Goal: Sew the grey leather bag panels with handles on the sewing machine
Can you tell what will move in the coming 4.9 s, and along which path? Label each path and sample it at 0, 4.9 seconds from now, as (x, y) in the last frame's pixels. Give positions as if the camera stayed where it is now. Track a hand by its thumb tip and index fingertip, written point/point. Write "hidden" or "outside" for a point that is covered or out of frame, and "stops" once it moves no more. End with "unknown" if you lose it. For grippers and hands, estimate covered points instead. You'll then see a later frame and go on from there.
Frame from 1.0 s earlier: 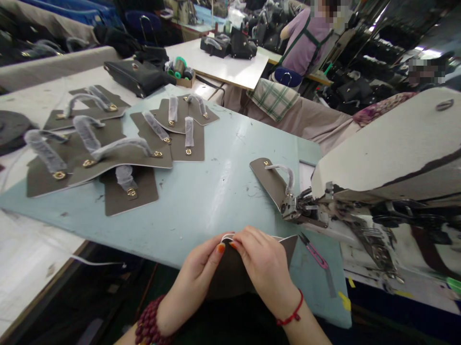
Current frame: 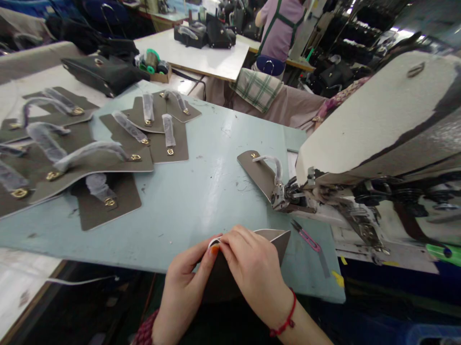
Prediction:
grey leather panel with wrapped handle and cream backing: (234, 266) (262, 277)
left hand: (217, 248)/(223, 240) (218, 281)/(233, 269)
right hand: (222, 240)/(220, 247) (299, 330)/(265, 263)

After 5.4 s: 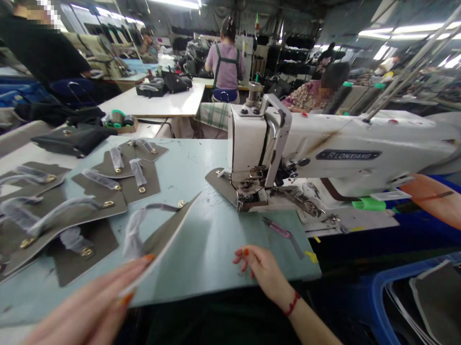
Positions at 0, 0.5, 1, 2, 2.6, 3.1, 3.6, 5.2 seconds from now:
grey leather panel with wrapped handle and cream backing: (205, 261) (204, 260) (209, 219) (217, 194) (218, 195) (216, 193) (211, 195) (211, 221)
grey leather panel with wrapped handle: (222, 184) (222, 184) (222, 184) hidden hidden hidden hidden (213, 177)
right hand: (245, 244)/(236, 255) (221, 270)/(217, 268) (230, 218)/(224, 213) (239, 204)/(234, 218) (238, 204)/(231, 219) (236, 202)/(225, 215) (232, 201)/(223, 215) (287, 225)/(281, 225)

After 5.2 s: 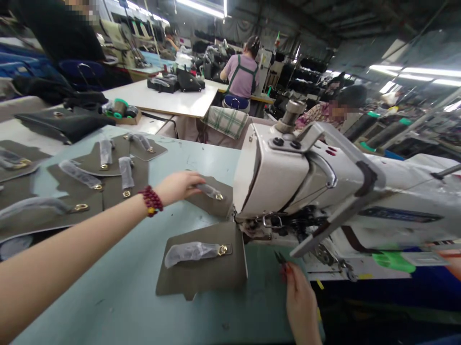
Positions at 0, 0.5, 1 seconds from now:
grey leather panel with wrapped handle: (210, 196) (176, 198) (99, 203)
pink thread snips: (283, 265) (214, 229) (280, 269)
right hand: (289, 270)/(281, 265) (218, 236)/(221, 240) (282, 271)/(278, 263)

